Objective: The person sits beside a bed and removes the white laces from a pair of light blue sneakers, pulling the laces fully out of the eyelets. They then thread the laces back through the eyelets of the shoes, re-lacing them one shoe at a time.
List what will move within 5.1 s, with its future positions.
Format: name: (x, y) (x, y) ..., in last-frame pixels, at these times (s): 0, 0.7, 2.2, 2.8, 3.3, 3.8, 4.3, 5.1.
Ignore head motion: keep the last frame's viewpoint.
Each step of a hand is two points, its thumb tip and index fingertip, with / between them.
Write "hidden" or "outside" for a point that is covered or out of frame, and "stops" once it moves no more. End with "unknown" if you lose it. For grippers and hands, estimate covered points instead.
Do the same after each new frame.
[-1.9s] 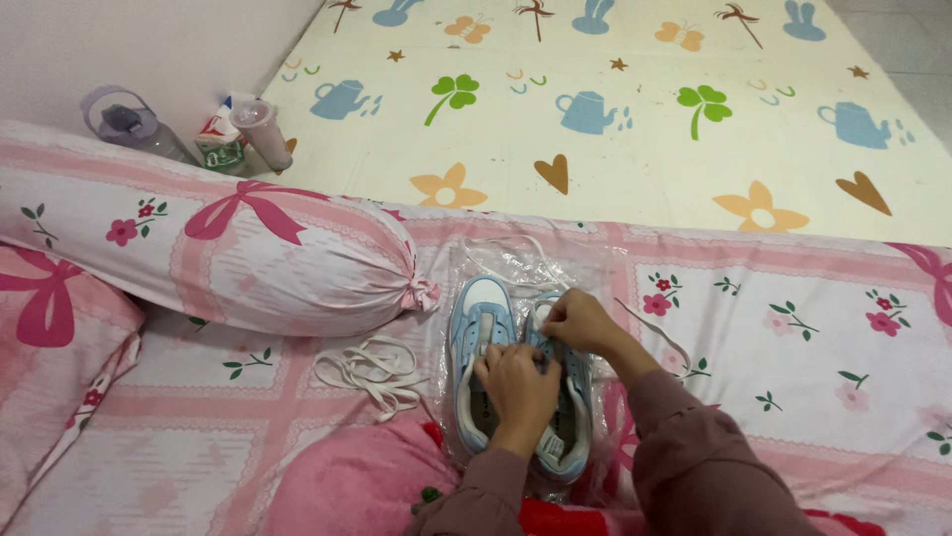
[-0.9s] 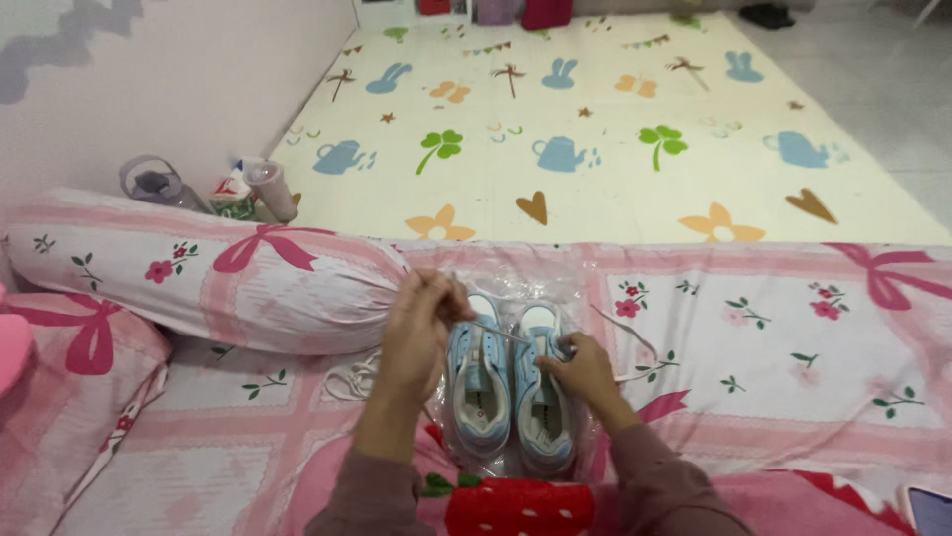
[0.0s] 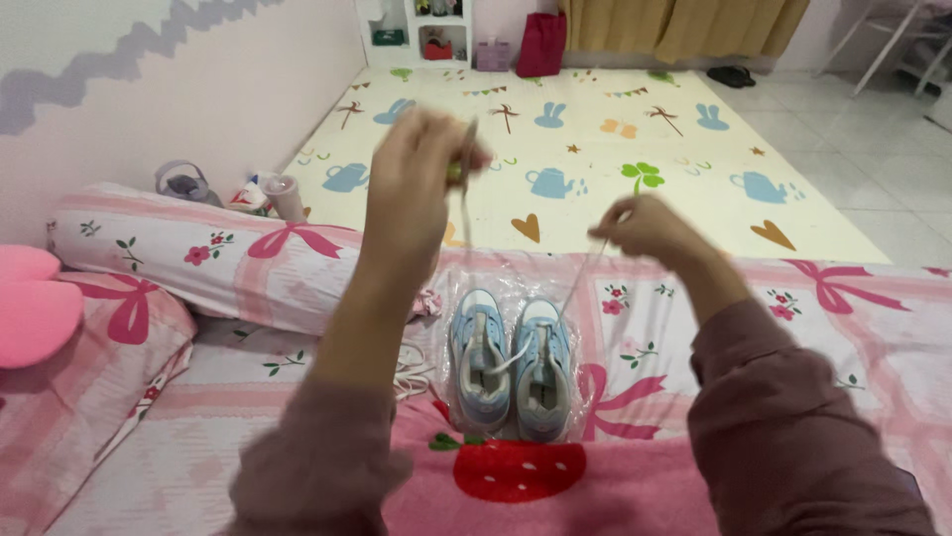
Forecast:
white shoelace: (573, 290) (603, 123) (617, 228) (539, 359) (561, 357) (582, 262) (632, 222) (546, 356)
light blue sneaker: (541, 369) (541, 369) (541, 369) (544, 408) (541, 400) (546, 386) (544, 390) (540, 401)
left hand: (448, 127)/(463, 147) outside (565, 77)/(568, 57) (536, 366)/(526, 360) (518, 327)/(507, 320) (597, 357)/(547, 317) (579, 330)/(563, 308) (552, 408)/(548, 418)
right hand: (586, 232)/(600, 236) outside (703, 39)/(691, 48) (544, 369)/(563, 369) (558, 354)/(561, 367) (614, 198)/(602, 205) (772, 88)/(731, 96) (557, 353)/(544, 353)

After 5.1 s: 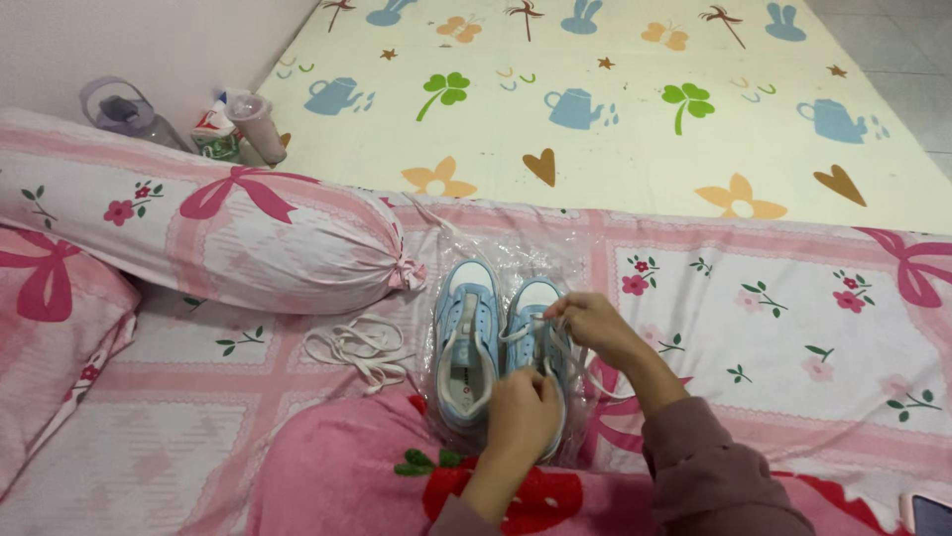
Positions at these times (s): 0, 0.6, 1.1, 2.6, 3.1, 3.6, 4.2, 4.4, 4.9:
white shoelace: (547, 322) (537, 324) (543, 328) (487, 299) (516, 317) (501, 320) (522, 317) (505, 325) (521, 292)
left hand: (549, 388)/(544, 396) (529, 355)/(541, 354) (536, 358)/(529, 354) (360, 214)/(362, 215) (488, 315)/(497, 301) (451, 317)/(450, 311) (501, 340)/(500, 332) (502, 345)/(501, 333) (512, 323)/(505, 319)
right hand: (561, 319)/(546, 317) (555, 325)/(547, 330) (555, 334)/(552, 331) (542, 332)/(550, 331) (544, 332)/(568, 338) (540, 339)/(567, 346) (531, 319)/(533, 312) (517, 332)/(512, 323) (511, 255)/(522, 272)

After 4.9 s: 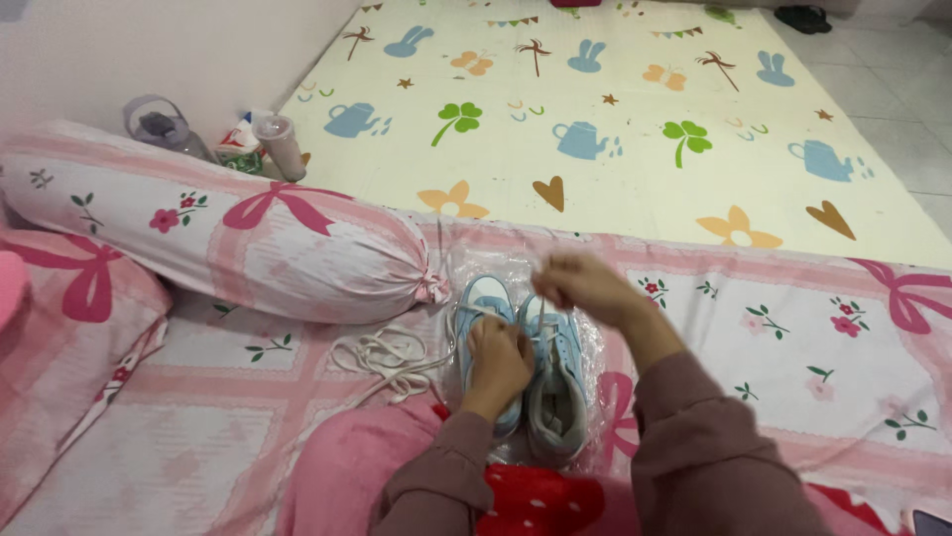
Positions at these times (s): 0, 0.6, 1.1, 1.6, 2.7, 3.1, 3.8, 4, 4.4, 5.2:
white shoelace: (538, 310) (498, 222) (510, 326) (494, 327) (504, 336) (510, 328) (515, 331) (519, 331) (519, 326) (581, 341)
left hand: (527, 340)/(521, 335) (465, 192)/(466, 199) (483, 332)/(454, 349) (541, 312)/(541, 310) (551, 339)/(542, 336) (569, 338)/(557, 336) (565, 339)/(550, 340) (563, 339)/(555, 334) (563, 334)/(551, 334) (560, 351)/(544, 347)
right hand: (533, 274)/(542, 289) (637, 206)/(618, 223) (580, 299)/(569, 288) (551, 312)/(537, 294) (560, 348)/(571, 350) (581, 342)/(579, 341) (581, 350)/(577, 343) (581, 349)/(576, 342) (573, 341)/(567, 342) (650, 331)/(662, 308)

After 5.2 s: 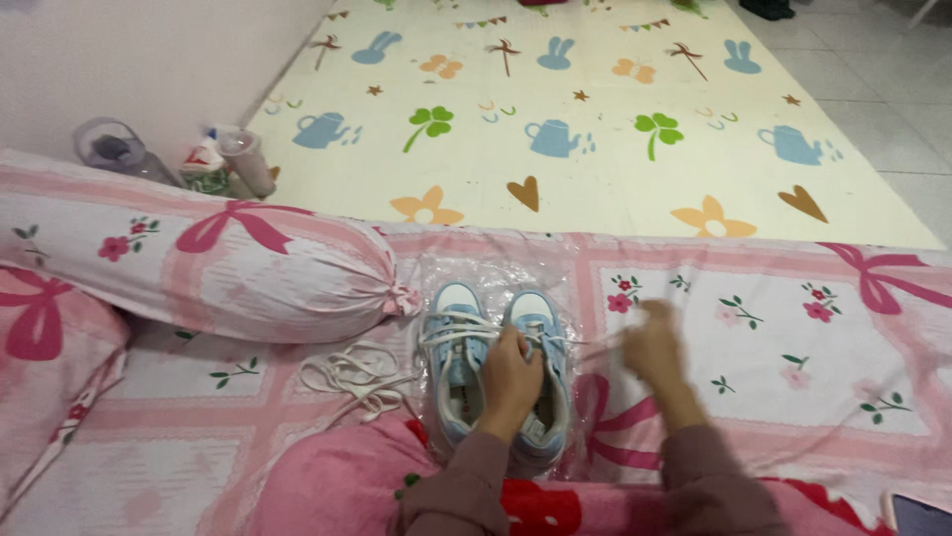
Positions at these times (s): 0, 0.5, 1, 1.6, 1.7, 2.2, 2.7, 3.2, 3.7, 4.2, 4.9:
white shoelace: (562, 339) (583, 339) (570, 342) (576, 345) (563, 339) (576, 312) (657, 246) (650, 295) (526, 336) (529, 340) (521, 339)
left hand: (540, 351)/(523, 349) (540, 352)/(519, 360) (536, 348)/(512, 357) (540, 351)/(519, 356) (542, 352)/(522, 349) (539, 358)/(547, 354) (516, 337)/(531, 336) (516, 340)/(532, 337) (517, 351)/(539, 340) (520, 350)/(542, 349) (519, 357)/(542, 350)
right hand: (629, 325)/(640, 302) (666, 341)/(673, 334) (614, 359)/(634, 351) (617, 343)/(630, 348) (586, 337)/(594, 329) (601, 285)/(594, 278) (842, 113)/(812, 92) (772, 131)/(750, 123) (542, 339)/(543, 336) (549, 348)/(557, 344) (540, 354)/(535, 348)

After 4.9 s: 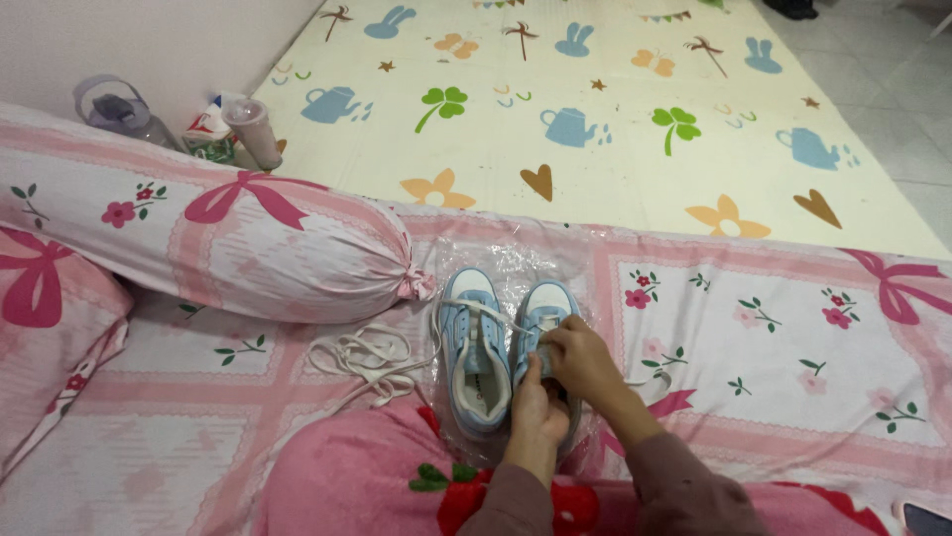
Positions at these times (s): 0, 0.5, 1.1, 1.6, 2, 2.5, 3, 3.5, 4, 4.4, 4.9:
white shoelace: (533, 329) (526, 328) (684, 261) (614, 350) (531, 344) (523, 342) (530, 338) (503, 322) (537, 328) (495, 331) (530, 336)
left hand: (529, 347)/(552, 341) (530, 343)/(550, 339) (534, 325)/(551, 323) (543, 351)/(535, 347) (524, 352)/(518, 352) (517, 351)/(514, 346) (527, 340)/(524, 343) (308, 235)/(313, 238) (518, 344)/(529, 321) (451, 320)/(448, 313) (512, 351)/(516, 347)
right hand: (551, 345)/(546, 339) (545, 341)/(548, 337) outside (777, 218)/(755, 210) (549, 346)/(544, 343) (534, 344)/(534, 341) (538, 344)/(551, 330) (555, 357)/(580, 369) (551, 353)/(572, 362) (550, 351)/(567, 359) (548, 354)/(544, 332)

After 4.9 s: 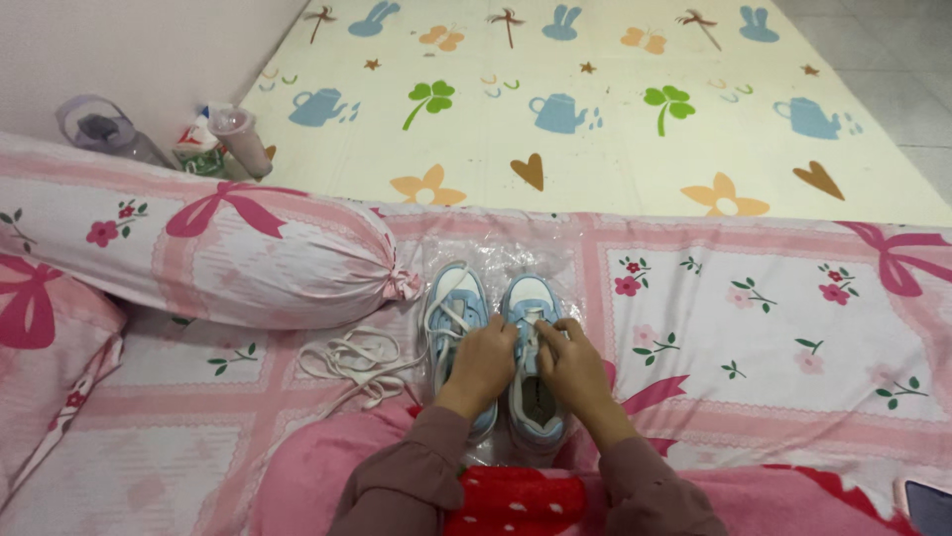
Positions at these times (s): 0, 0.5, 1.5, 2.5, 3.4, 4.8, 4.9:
white shoelace: (525, 328) (525, 317) (491, 263) (531, 255) (619, 301) (489, 329) (507, 321)
left hand: (508, 344)/(513, 339) (522, 308)/(511, 322) (439, 145)/(468, 171) (505, 275)/(492, 297) (437, 291)/(421, 271) (421, 131)/(417, 138) (490, 229)/(474, 232)
right hand: (543, 345)/(538, 324) (540, 342)/(537, 320) (533, 334)/(532, 313) (581, 263)/(552, 245) (694, 227)/(674, 232) (541, 369)/(540, 329) (542, 367)/(541, 328)

